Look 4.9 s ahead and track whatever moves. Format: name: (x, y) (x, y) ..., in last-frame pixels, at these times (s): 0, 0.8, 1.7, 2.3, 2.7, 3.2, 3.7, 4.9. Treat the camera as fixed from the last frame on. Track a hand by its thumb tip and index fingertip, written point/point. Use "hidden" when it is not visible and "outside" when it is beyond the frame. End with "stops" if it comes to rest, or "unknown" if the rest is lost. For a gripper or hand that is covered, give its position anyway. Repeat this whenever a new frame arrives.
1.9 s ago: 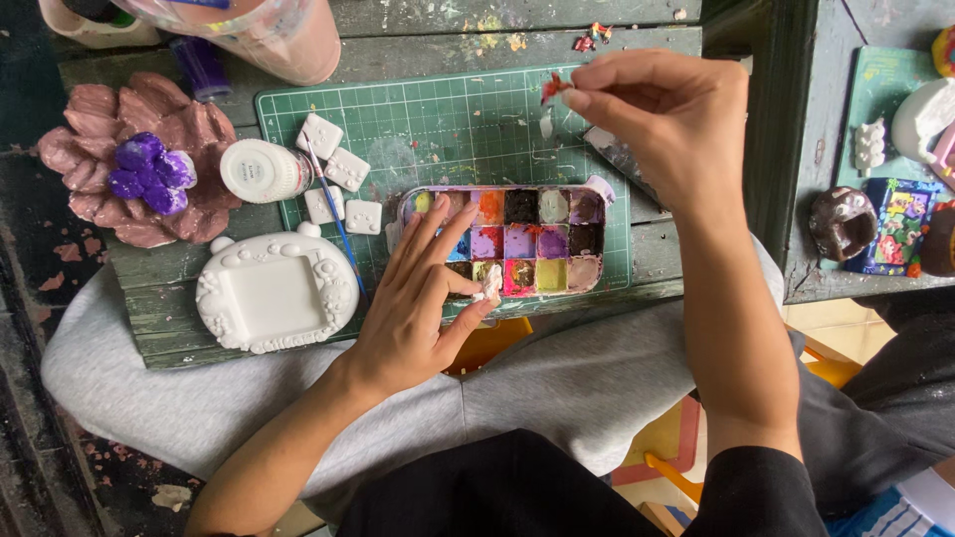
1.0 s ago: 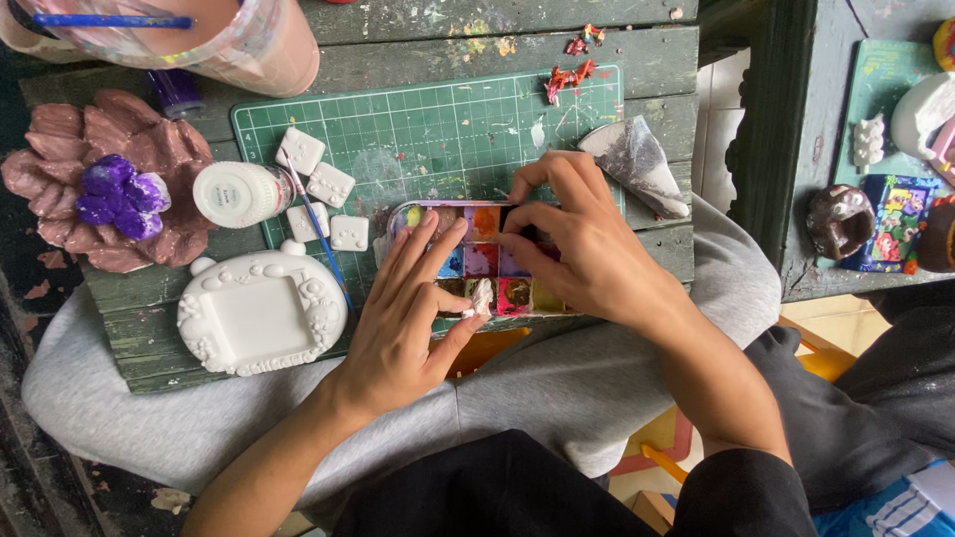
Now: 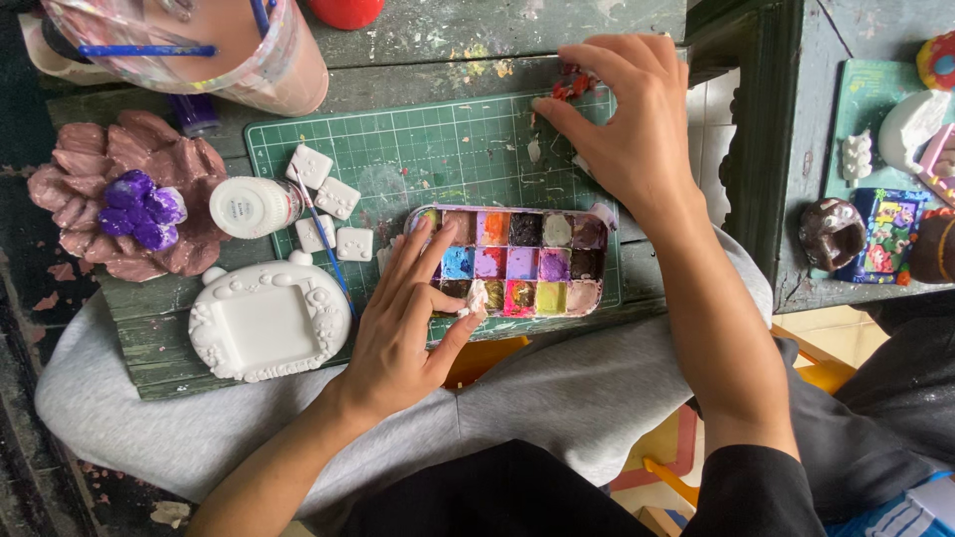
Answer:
small white plaster figurine: (475, 300) (474, 301) (468, 296) (464, 293) (480, 333) (474, 395) (463, 393) (467, 379)
red and yellow paint scrap: (618, 56) (663, 55) (662, 32) hidden hidden hidden hidden hidden
left hand: (478, 314)/(454, 305) (476, 318)/(452, 307) (468, 314)/(447, 303) (463, 315)/(443, 308) (472, 356)/(454, 338) (466, 413)/(456, 384) (472, 411)/(470, 373) (477, 390)/(472, 364)
right hand: (555, 107)/(569, 58) (679, 15)/(674, 15) (696, 42)/(705, 25) (650, 121)/(656, 86) (508, 297)/(495, 318) (495, 391)/(484, 406) (480, 394)/(481, 396) (534, 259)/(534, 233)

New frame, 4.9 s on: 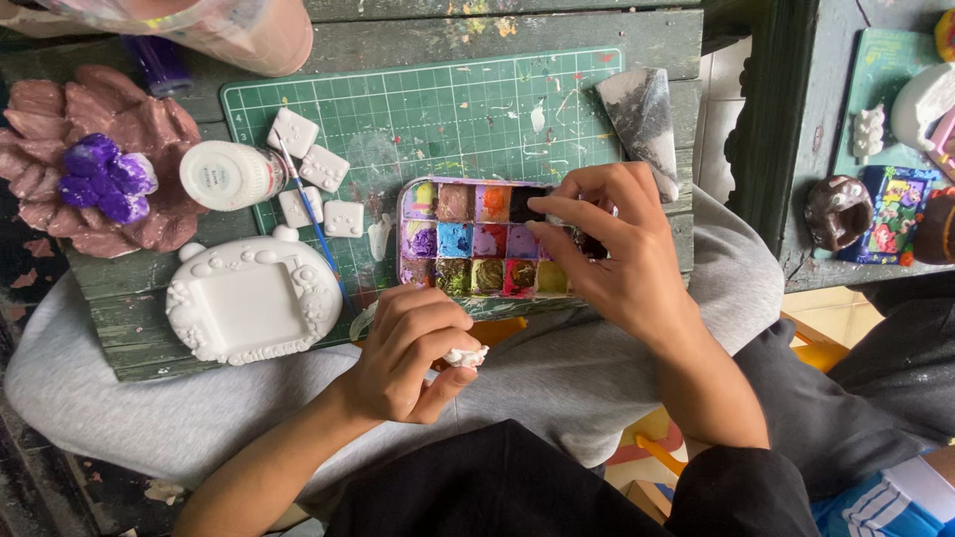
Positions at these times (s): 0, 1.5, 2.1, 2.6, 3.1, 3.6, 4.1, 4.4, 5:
small white plaster figurine: (466, 357) (490, 327) (482, 319) (481, 315) stops
left hand: (476, 368)/(471, 341) (499, 342)/(487, 316) (496, 334)/(483, 304) (494, 330)/(482, 301) stops
right hand: (537, 231)/(537, 203) (512, 222)/(487, 185) (510, 230)/(487, 194) (509, 234)/(486, 199) (509, 230)/(493, 199) (504, 229)/(487, 197) (504, 232)/(487, 201) (511, 226)/(496, 199) (493, 222)/(492, 204)

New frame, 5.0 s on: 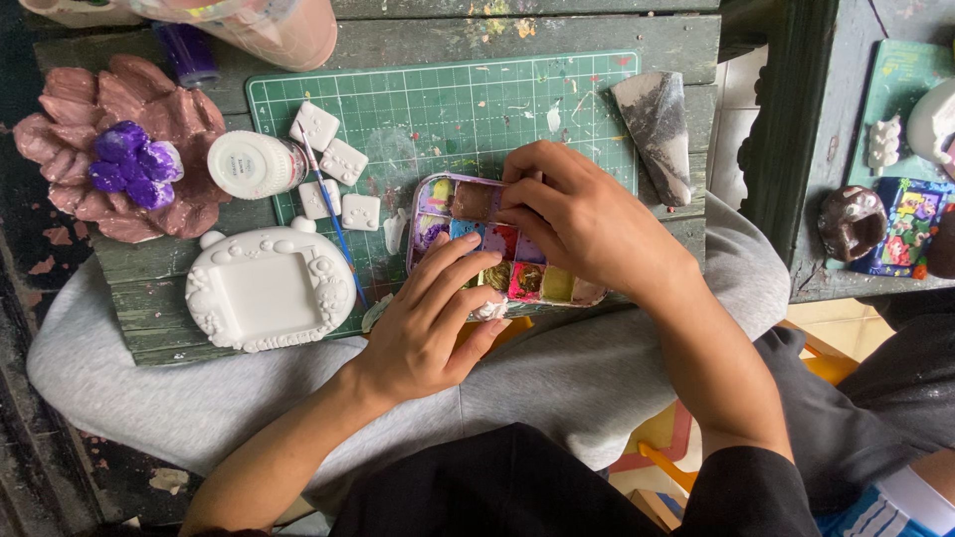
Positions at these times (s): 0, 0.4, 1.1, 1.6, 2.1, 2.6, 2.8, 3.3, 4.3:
small white plaster figurine: (489, 309) (487, 312) (484, 312) (482, 311) (486, 310) (486, 311) (485, 311) (484, 310) (381, 180)
left hand: (503, 324)/(492, 296) (501, 325)/(491, 298) (496, 323)/(490, 296) (497, 323)/(490, 295) (499, 322)/(489, 294) (500, 322)/(489, 295) (498, 323)/(490, 294) (498, 324)/(490, 295) (428, 200)/(427, 142)
right hand: (508, 223)/(508, 205) (510, 227)/(510, 212) (531, 233)/(525, 211) (532, 228)/(523, 211) (518, 236)/(509, 218) (531, 243)/(522, 209) (522, 235)/(520, 209) (562, 207)/(563, 193) (582, 133)/(590, 78)

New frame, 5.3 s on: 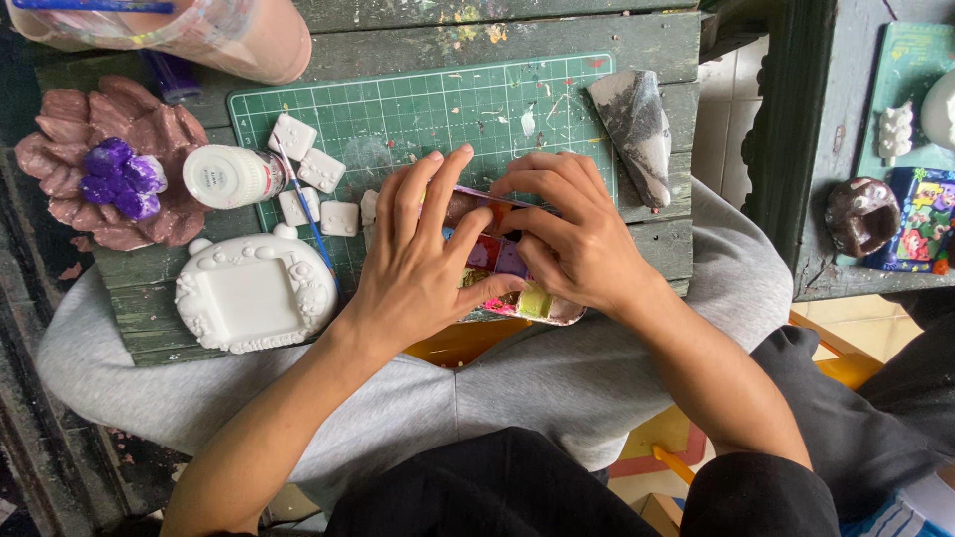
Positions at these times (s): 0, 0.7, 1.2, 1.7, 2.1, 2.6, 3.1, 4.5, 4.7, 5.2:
left hand: (523, 287)/(477, 212) (518, 320)/(465, 208) (524, 326)/(465, 208) (520, 320)/(464, 203) (520, 311)/(464, 199) (520, 308)/(463, 199) (519, 305)/(463, 199) (521, 309)/(466, 200) (522, 309)/(468, 195) (518, 328)/(462, 216)
right hand: (528, 240)/(508, 226) (512, 263)/(489, 215) (506, 266)/(489, 224) (503, 264)/(497, 223) (498, 262)/(497, 222) (501, 263)/(496, 219) (494, 262)/(496, 217) (469, 275)/(492, 206) (487, 260)/(499, 206) (509, 226)/(502, 196)

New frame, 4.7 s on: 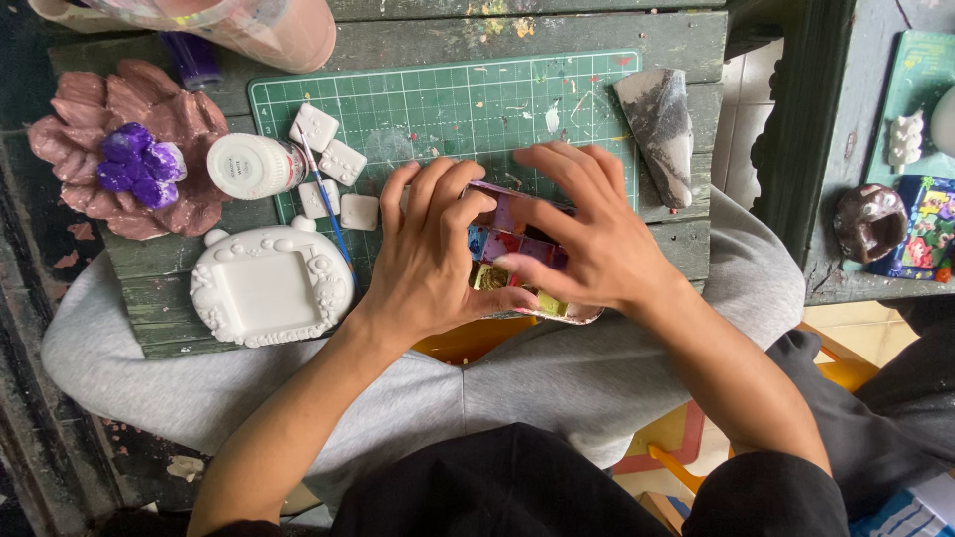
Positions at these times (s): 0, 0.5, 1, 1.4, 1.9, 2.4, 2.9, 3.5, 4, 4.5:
left hand: (538, 308)/(487, 193) (529, 327)/(482, 214) (547, 320)/(483, 215) (547, 315)/(481, 216) (544, 313)/(480, 211) (546, 314)/(485, 211) (546, 316)/(482, 215) (537, 321)/(484, 215) (537, 317)/(481, 214) (544, 312)/(483, 215)
right hand: (502, 259)/(516, 205) (526, 226)/(521, 195) (511, 219)/(510, 186) (510, 222)/(509, 187) (509, 221)/(507, 185) (513, 224)/(508, 191) (515, 230)/(504, 186) (523, 228)/(509, 192) (509, 216)/(505, 191) (515, 220)/(519, 198)

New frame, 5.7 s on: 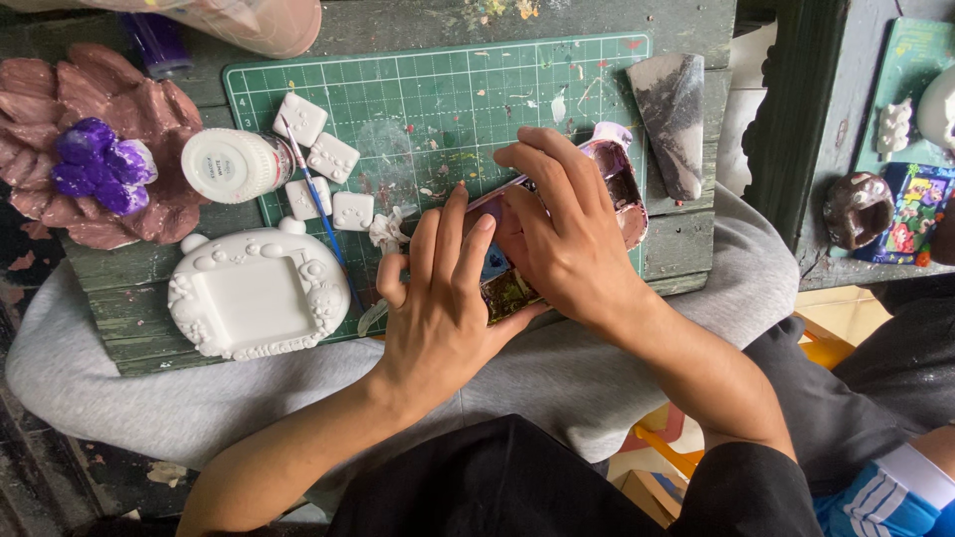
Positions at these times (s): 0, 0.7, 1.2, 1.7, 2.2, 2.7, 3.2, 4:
multicolor paint palette tray: (530, 230) (515, 208) (510, 196) stops
left hand: (541, 309)/(478, 221) (534, 291)/(460, 204) (566, 275)/(578, 196) (537, 225)/(546, 214) (425, 126)/(432, 101) (452, 192)/(446, 189) (470, 190)/(467, 188) (465, 193)/(455, 187)
right hand: (506, 214)/(509, 192) (581, 173)/(584, 160) (595, 226)/(585, 202) (575, 247)/(540, 217) (519, 242)/(524, 219) (540, 201)/(555, 156) (525, 169)/(549, 98) (514, 173)/(549, 92)

